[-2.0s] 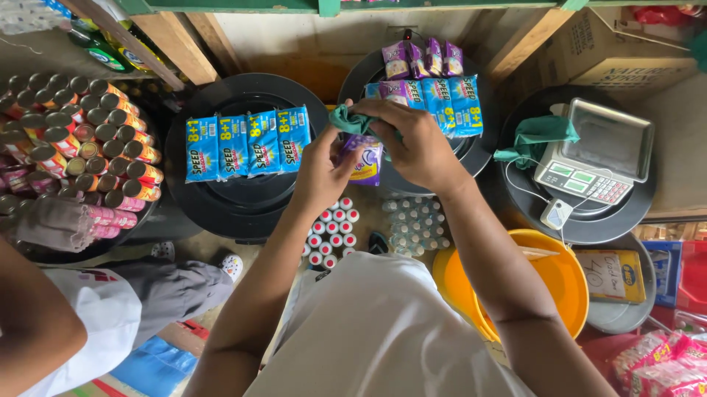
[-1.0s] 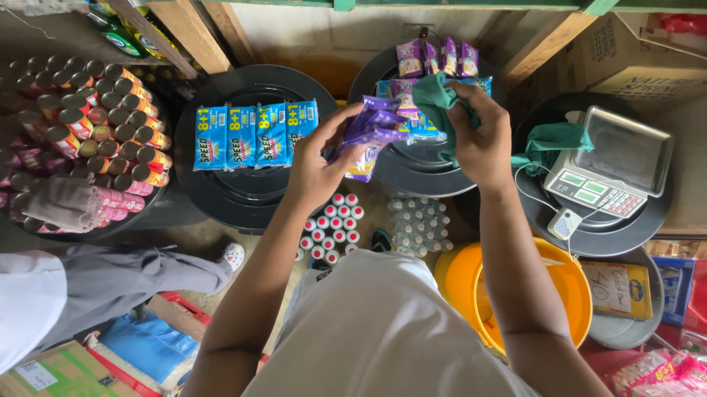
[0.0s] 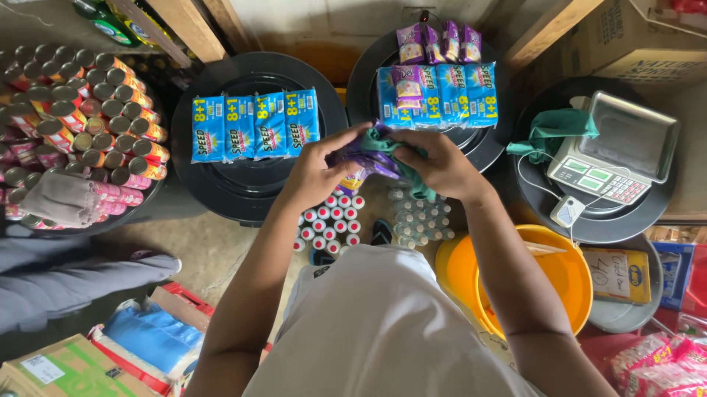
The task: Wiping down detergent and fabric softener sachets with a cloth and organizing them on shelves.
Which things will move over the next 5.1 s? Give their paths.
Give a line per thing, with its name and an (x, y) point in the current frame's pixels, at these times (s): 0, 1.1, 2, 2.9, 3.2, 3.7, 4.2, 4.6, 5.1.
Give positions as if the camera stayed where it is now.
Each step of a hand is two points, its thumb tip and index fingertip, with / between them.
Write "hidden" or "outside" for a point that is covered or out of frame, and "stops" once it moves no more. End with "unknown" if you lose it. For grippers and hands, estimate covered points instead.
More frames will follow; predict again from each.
green wiping cloth: (395, 154) (415, 120) outside outside outside outside (481, 55) (491, 115) (494, 127)
bunch of violet and yellow softener sachets: (360, 163) (387, 89) outside outside outside outside outside outside outside
left hand: (362, 165)/(366, 126) (342, 80)/(350, 78) outside outside outside outside outside outside outside
right hand: (396, 154)/(389, 137) (417, 87)/(412, 89) outside outside outside outside (470, 51)/(482, 39) (483, 109)/(491, 103) (491, 116)/(496, 114)

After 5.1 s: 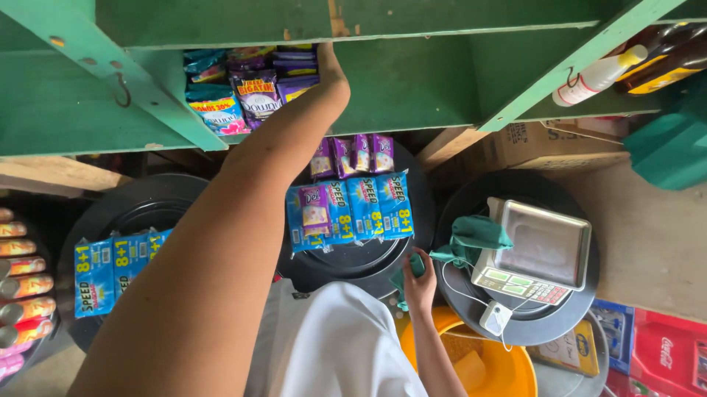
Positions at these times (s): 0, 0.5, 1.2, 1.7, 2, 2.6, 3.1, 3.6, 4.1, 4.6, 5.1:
green wiping cloth: (411, 269) (404, 276) (389, 170) (392, 183) (339, 247) (262, 329) outside outside outside (356, 279) (305, 273)
bunch of magenta-purple Del sachets: (382, 153) (382, 153) (383, 152) (392, 149) (321, 218) (226, 365) (208, 388) outside (214, 349) (252, 307) (275, 317)
left hand: (331, 28)/(348, 30) (351, 59)/(373, 41) (314, 268)/(322, 255) (313, 266)/(319, 258) (319, 229)/(321, 213) (213, 323)/(256, 317) outside/(225, 372) outside/(225, 364) (179, 337)/(236, 300) (235, 280)/(269, 263) (254, 269)/(308, 270)
right hand: (406, 258)/(413, 249) (409, 255)/(414, 249) (376, 162)/(394, 154) (386, 163)/(397, 163) (320, 250)/(334, 229) (258, 330)/(275, 306) outside outside outside (378, 256)/(364, 251) (312, 300)/(310, 267)

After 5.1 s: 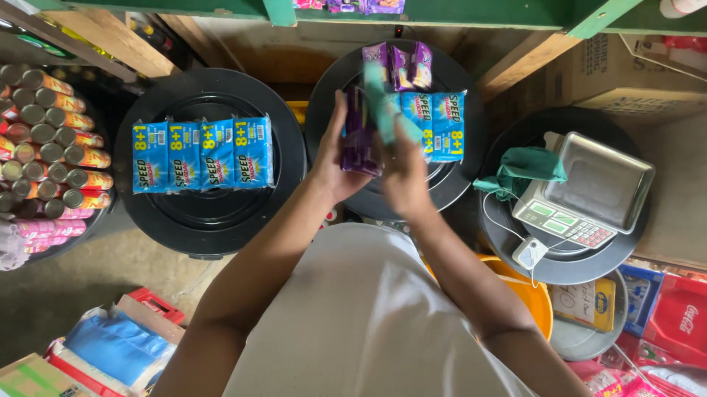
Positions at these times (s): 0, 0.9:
green wiping cloth: (384, 108) (317, 122)
bunch of magenta-purple Del sachets: (358, 135) (313, 154)
left hand: (336, 99)/(387, 107) (290, 116)/(334, 103)
right hand: (387, 138)/(390, 102) (323, 166)/(316, 115)

